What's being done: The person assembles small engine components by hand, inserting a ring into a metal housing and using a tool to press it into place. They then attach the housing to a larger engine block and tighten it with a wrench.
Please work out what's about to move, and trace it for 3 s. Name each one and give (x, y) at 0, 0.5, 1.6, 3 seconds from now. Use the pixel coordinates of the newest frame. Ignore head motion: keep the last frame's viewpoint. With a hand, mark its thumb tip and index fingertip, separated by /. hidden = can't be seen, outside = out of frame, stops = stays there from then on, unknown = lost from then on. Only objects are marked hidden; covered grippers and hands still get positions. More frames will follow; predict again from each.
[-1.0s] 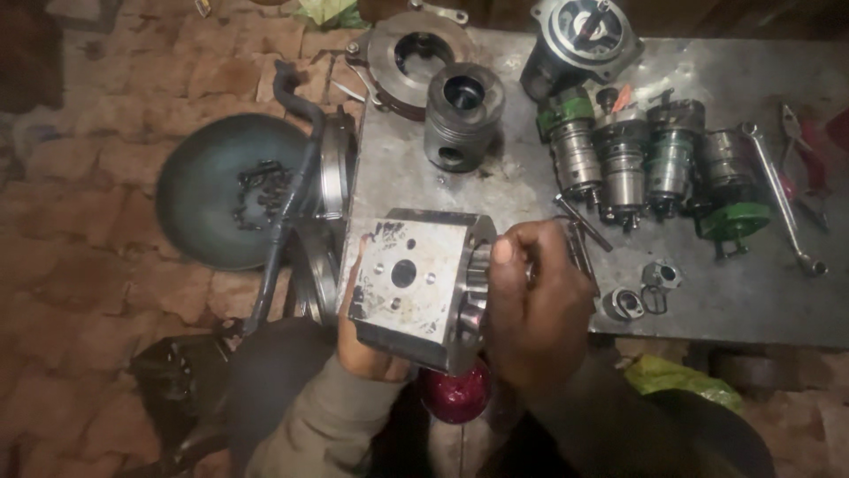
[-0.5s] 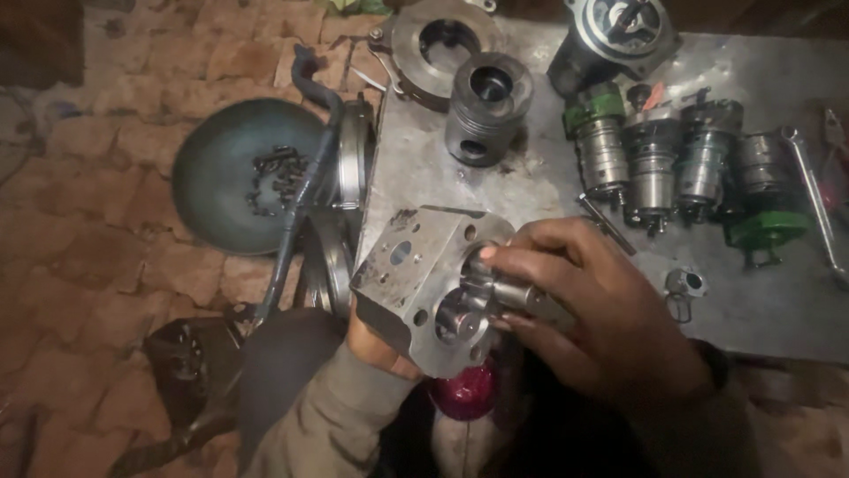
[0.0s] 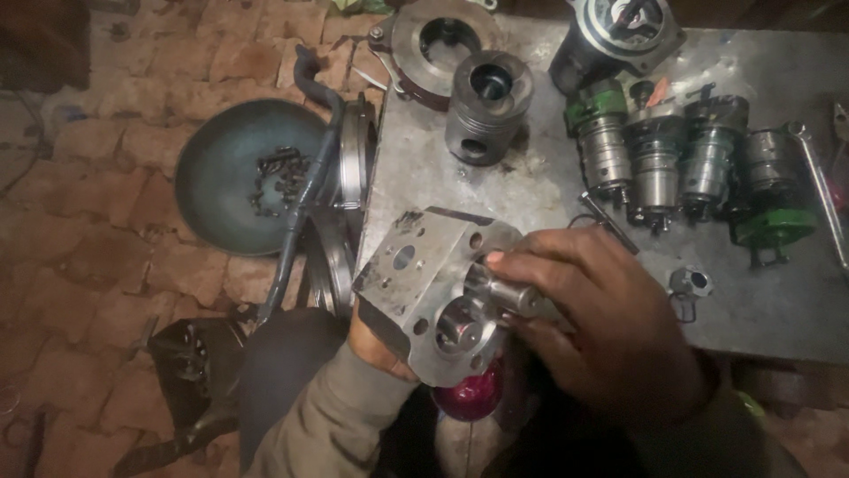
left hand: (413, 247)/(464, 236) (385, 231)/(469, 228) (376, 228)/(451, 225) (369, 238)/(446, 230)
right hand: (503, 317)/(504, 268) (501, 316)/(507, 274) (493, 315)/(505, 272) (516, 279)/(530, 261)

